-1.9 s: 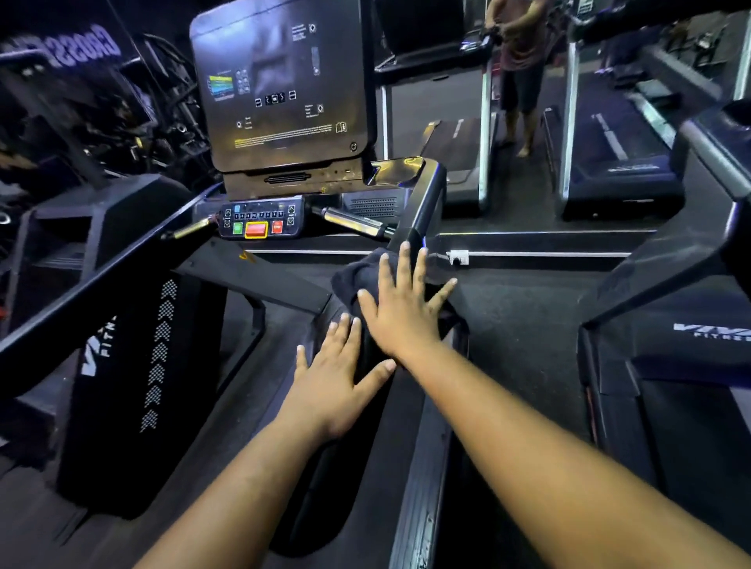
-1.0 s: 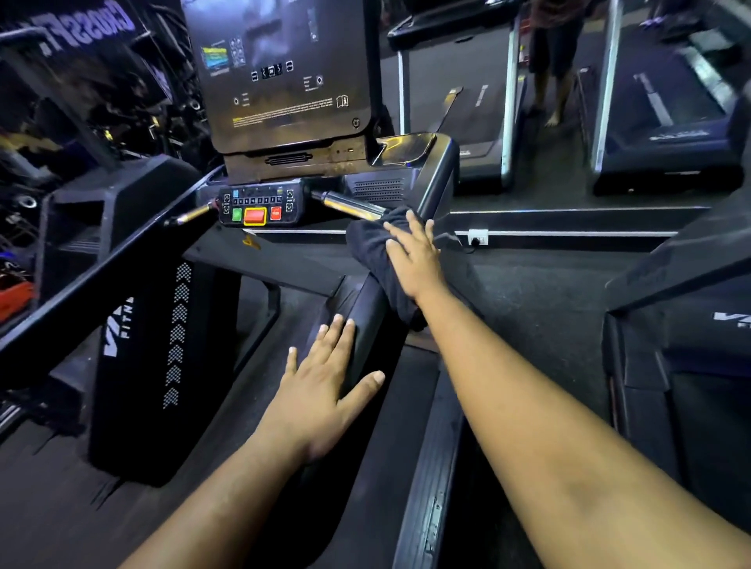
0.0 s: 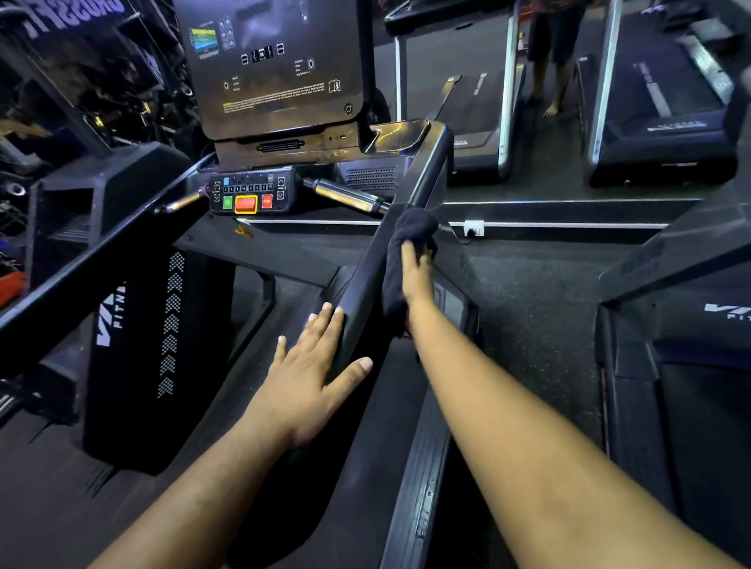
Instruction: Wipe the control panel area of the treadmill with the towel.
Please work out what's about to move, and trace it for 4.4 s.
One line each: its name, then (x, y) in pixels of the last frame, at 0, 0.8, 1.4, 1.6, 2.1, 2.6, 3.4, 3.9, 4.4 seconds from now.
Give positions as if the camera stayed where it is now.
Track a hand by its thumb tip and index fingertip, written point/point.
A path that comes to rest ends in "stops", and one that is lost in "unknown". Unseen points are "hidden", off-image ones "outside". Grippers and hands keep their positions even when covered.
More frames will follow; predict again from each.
dark grey and blue towel: (407, 258) (374, 240) (385, 254) (384, 327) (364, 292) (271, 450) (302, 454) (361, 413) (291, 425)
left hand: (365, 363)/(340, 306) (368, 366)/(330, 305) (369, 368)/(333, 306) (369, 366)/(334, 305) (356, 363)/(314, 303) (212, 487)/(211, 386) outside/(216, 421) (245, 529)/(248, 415) (186, 551)/(194, 425)
right hand: (400, 240)/(419, 242) (363, 237)/(377, 218) (377, 249)/(399, 228) (371, 319)/(395, 301) (351, 277)/(371, 244) (247, 457)/(273, 398) (281, 433)/(322, 380) (340, 389)/(351, 380) (268, 415)/(290, 373)

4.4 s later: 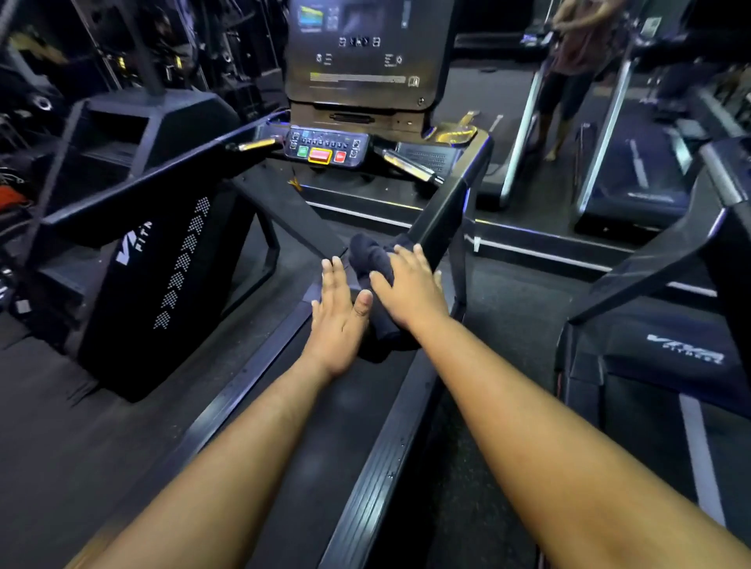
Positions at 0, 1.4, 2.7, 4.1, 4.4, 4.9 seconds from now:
dark grey and blue towel: (381, 287) (413, 229) (388, 163) (402, 154) (397, 162) (396, 153)
left hand: (370, 291)/(335, 260) (382, 225)/(389, 210) (364, 153)/(389, 120) (356, 155)/(394, 124) stops
right hand: (374, 272)/(384, 256) (403, 224)/(430, 201) (389, 142)/(399, 159) (401, 138)/(420, 160) (404, 142)/(408, 160) (387, 138)/(405, 152)

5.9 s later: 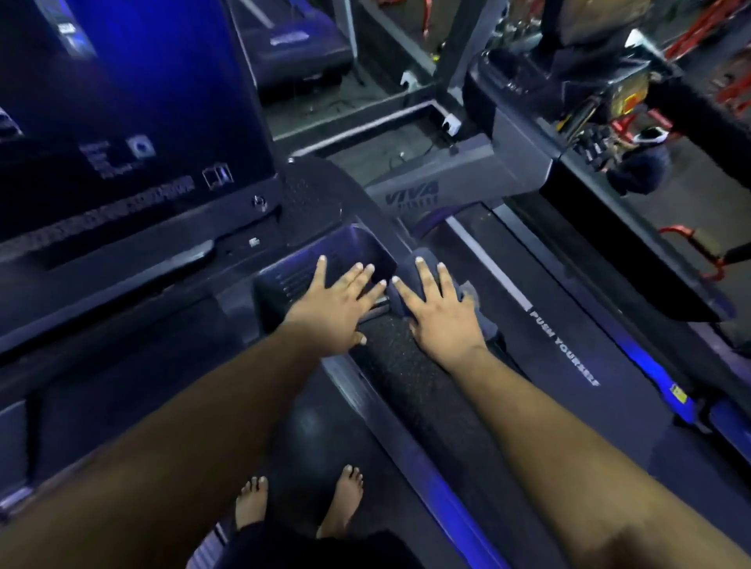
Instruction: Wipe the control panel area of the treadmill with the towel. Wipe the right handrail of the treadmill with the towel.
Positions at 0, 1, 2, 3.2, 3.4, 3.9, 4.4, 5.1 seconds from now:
dark grey and blue towel: (432, 296) (480, 365) (608, 519) (518, 411) (573, 481) outside outside outside
left hand: (368, 336)/(382, 278) (367, 349)/(384, 287) (501, 464)/(517, 402) (451, 411)/(466, 349) (487, 461)/(511, 400) outside/(623, 549) outside outside
right hand: (411, 324)/(403, 281) (478, 414)/(460, 389) (584, 539)/(584, 487) (514, 456)/(492, 401) (569, 531)/(550, 467) outside outside outside

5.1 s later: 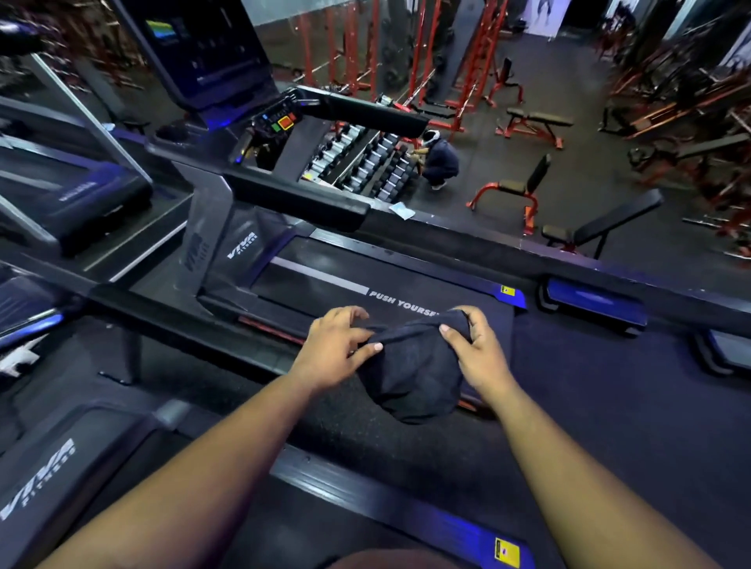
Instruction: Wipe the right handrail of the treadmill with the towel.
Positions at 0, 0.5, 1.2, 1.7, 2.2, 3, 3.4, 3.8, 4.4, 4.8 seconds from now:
dark grey and blue towel: (413, 366) (476, 347) (370, 291) (343, 305) (330, 275) (200, 276) (184, 240) (191, 195) (206, 166) (220, 169)
left hand: (380, 346)/(372, 345) (431, 359)/(417, 355) (357, 273)/(366, 277) (336, 296)/(333, 291) (323, 256)/(314, 255) (168, 260)/(167, 268) (150, 231)/(148, 228) (153, 170)/(161, 178) (191, 137)/(191, 140) (212, 143)/(214, 142)
right hand: (442, 330)/(445, 318) (512, 289)/(519, 289) (367, 280)/(368, 272) (350, 294)/(342, 290) (325, 252)/(321, 250) (180, 255)/(176, 255) (164, 202)/(171, 215) (185, 157)/(186, 163) (204, 137)/(219, 131) (218, 141)/(230, 136)

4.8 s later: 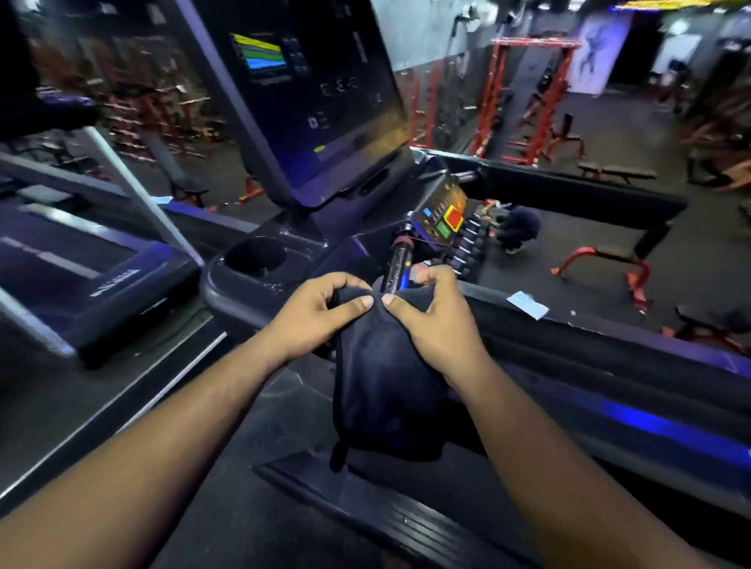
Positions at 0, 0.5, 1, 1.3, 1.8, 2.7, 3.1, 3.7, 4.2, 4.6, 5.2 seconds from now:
dark grey and blue towel: (387, 370) (390, 381) (412, 388) (385, 381) (406, 400) (431, 388) (446, 401) (548, 444) (625, 470) (615, 488) (620, 478)
left hand: (368, 302)/(370, 297) (397, 330)/(415, 316) (386, 332)/(428, 317) (395, 348)/(436, 312) (382, 362)/(439, 331) (380, 359)/(435, 319) (418, 377)/(466, 335) (495, 446)/(572, 405) (527, 441)/(602, 409) (530, 449)/(601, 413) (533, 446)/(601, 401)
right hand: (385, 299)/(413, 282) (410, 328)/(429, 313) (445, 358)/(490, 355) (395, 355)/(452, 367) (430, 391)/(479, 425) (450, 360)/(481, 355) (457, 374)/(502, 368) (585, 424)/(636, 417) (649, 449)/(743, 479) (665, 491)/(733, 544) (565, 426)/(654, 473)

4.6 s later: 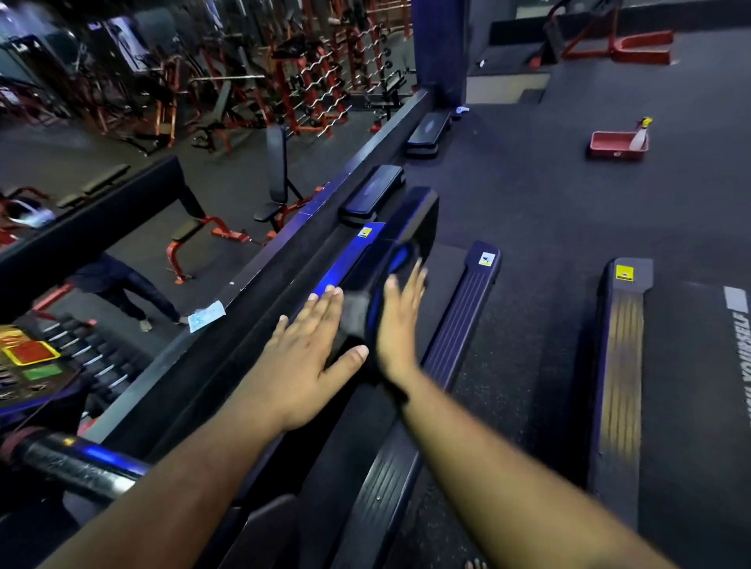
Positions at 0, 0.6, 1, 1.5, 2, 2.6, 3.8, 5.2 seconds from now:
dark grey and blue towel: (385, 305) (384, 297) (382, 290) (379, 299) (329, 381) (248, 515) (135, 468) outside
left hand: (360, 351)/(339, 288) (360, 347)/(331, 284) (363, 347)/(331, 284) (350, 331)/(314, 278) (254, 517)/(186, 420) outside outside unknown
right hand: (391, 276)/(418, 259) (344, 318)/(383, 275) (369, 268)/(406, 239) (354, 293)/(365, 252) (267, 385)/(275, 356) (97, 522)/(132, 487) (82, 492)/outside outside

